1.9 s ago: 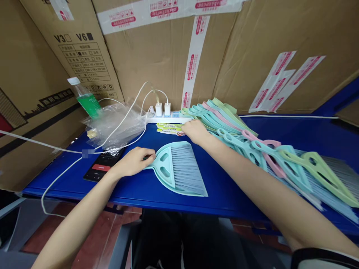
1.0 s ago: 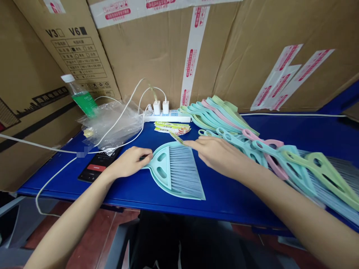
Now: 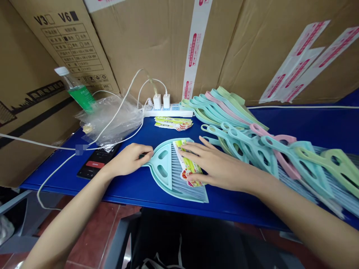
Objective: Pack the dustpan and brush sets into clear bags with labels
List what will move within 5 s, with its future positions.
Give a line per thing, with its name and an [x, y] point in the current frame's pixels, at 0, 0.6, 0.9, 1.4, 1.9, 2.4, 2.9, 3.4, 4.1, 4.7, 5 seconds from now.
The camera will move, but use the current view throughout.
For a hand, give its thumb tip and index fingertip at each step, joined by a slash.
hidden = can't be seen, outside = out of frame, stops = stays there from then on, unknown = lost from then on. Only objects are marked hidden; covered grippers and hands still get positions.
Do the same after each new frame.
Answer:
light blue dustpan and brush set: [173, 169] [173, 170] [173, 170] [173, 171] [173, 171] [177, 173] [180, 173] [182, 173] [178, 168] [179, 160] [180, 158]
yellow-green printed label card: [188, 163] [190, 165] [191, 169] [191, 169] [190, 175] [192, 175] [195, 174] [199, 173] [196, 167] [195, 159] [197, 157]
left hand: [155, 154]/[145, 163] [155, 155]/[147, 164] [155, 155]/[146, 164] [156, 154]/[147, 164] [156, 155]/[147, 165] [158, 153]/[152, 164] [159, 150]/[155, 160] [162, 152]/[157, 161] [161, 149]/[159, 154] [141, 125]/[146, 125] [130, 123]/[136, 120]
right hand: [184, 178]/[173, 156] [186, 174]/[175, 158] [183, 179]/[177, 160] [185, 198]/[175, 155] [184, 187]/[175, 158] [188, 183]/[179, 151] [202, 148]/[189, 150] [209, 148]/[191, 146] [199, 130]/[192, 120] [195, 153]/[186, 135] [197, 150]/[188, 133]

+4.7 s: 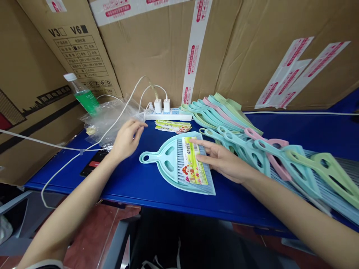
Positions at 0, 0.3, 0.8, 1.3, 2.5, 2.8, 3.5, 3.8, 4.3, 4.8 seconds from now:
light blue dustpan and brush set: [178, 161] [180, 160] [197, 148] hidden [182, 154] [182, 153] [185, 149] [185, 149] [184, 150] [181, 153]
yellow-green printed label card: [194, 161] [195, 158] [217, 147] hidden [194, 154] [194, 153] [197, 148] [198, 148] [197, 150] [194, 153]
clear plastic bag: hidden [114, 124] [127, 137] [146, 153] [146, 152] [147, 151] [149, 152] [146, 151] [143, 149] [157, 155]
left hand: [143, 127]/[148, 128] [133, 126]/[138, 123] [145, 145]/[150, 149] [157, 164]/[151, 169] [163, 150]/[156, 156] [170, 152]/[161, 157] [165, 156]/[157, 158] [172, 169]/[159, 166] [167, 175]/[163, 179] [165, 158]/[164, 165]
right hand: [193, 154]/[186, 137] [195, 152]/[187, 135] [214, 139]/[205, 123] unknown

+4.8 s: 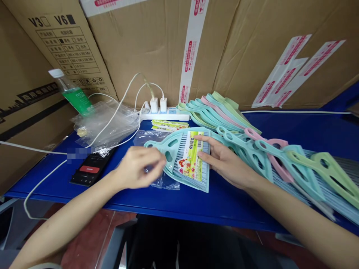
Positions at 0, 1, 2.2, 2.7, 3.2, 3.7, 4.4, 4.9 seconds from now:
light blue dustpan and brush set: [179, 156] [175, 159] [163, 159] [154, 159] stops
yellow-green printed label card: [192, 155] [187, 159] [176, 160] [168, 160] [165, 159] stops
left hand: [163, 162]/[162, 170] [172, 158]/[168, 165] [126, 146]/[125, 153] [116, 148]/[115, 153] [115, 144]/[124, 149] [123, 144]/[131, 147] [124, 145]/[132, 146] [138, 142]/[137, 140]
right hand: [194, 151]/[189, 138] [189, 156]/[180, 141] [188, 157]/[182, 147] [188, 159]/[180, 148] [188, 160]/[179, 151] [185, 169]/[171, 164] [179, 183]/[168, 168] [183, 176]/[173, 163]

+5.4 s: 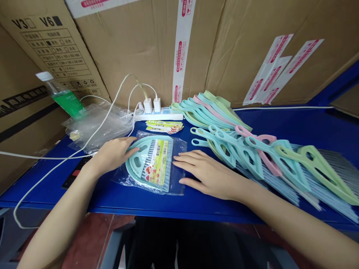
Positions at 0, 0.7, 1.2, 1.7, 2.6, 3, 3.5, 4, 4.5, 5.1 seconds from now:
light blue dustpan and brush set: [147, 161] [149, 169] [153, 166] [158, 161] [167, 155] stops
yellow-green printed label card: [158, 162] [151, 174] [156, 172] [162, 169] [170, 163] stops
clear plastic bag: [152, 164] [155, 177] [159, 173] [162, 171] [168, 163] stops
left hand: [139, 148]/[136, 142] [140, 147]/[147, 139] [147, 149]/[153, 136] [158, 196]/[174, 181] [162, 179]/[166, 179] [163, 178]/[166, 176] [160, 174]/[160, 175] [155, 175]/[153, 180] [152, 176]/[151, 184] [151, 179]/[149, 186]
right hand: [177, 180]/[171, 166] [188, 160]/[173, 160] [189, 168]/[186, 177] [190, 170]/[191, 181] [195, 173]/[199, 179] [188, 167]/[205, 176] [188, 169]/[203, 172] [188, 170]/[197, 167] [188, 173]/[197, 166] [188, 174]/[189, 173]

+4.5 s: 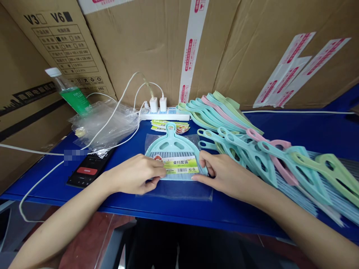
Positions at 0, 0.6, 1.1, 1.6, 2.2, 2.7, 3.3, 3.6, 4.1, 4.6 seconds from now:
clear plastic bag: [174, 166] [175, 166] [175, 165] [174, 159] stops
left hand: [157, 177]/[156, 185] [156, 180]/[154, 187] [158, 206]/[159, 188] [154, 176]/[152, 187] [151, 172]/[152, 177] [155, 166]/[153, 173] [153, 161]/[152, 165] [150, 159]/[155, 163] [145, 161]/[164, 163] [153, 163]/[170, 167]
right hand: [194, 175]/[205, 170] [194, 177]/[196, 176] [193, 178]/[195, 186] [189, 188]/[195, 186] [196, 171]/[198, 180] [195, 167]/[195, 169] [195, 167]/[195, 161] [198, 165]/[198, 159] [204, 168]/[195, 162] [198, 169]/[177, 169]

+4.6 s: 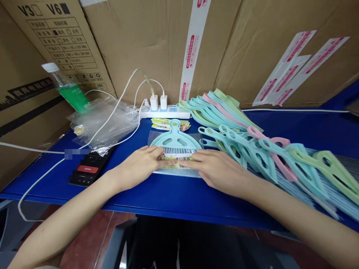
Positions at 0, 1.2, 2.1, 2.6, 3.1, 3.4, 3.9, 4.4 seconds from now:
left hand: [154, 161]/[172, 165] [142, 154]/[156, 163] [141, 153]/[147, 160] [153, 153]/[145, 161] [154, 161]/[164, 166] [154, 166]/[165, 171] [154, 162]/[161, 170] [144, 158]/[149, 167]
right hand: [200, 166]/[178, 166] [215, 163]/[195, 169] [209, 158]/[208, 167] [201, 153]/[204, 165] [196, 159]/[185, 162] [193, 164]/[180, 166] [195, 164]/[187, 171] [211, 163]/[204, 172]

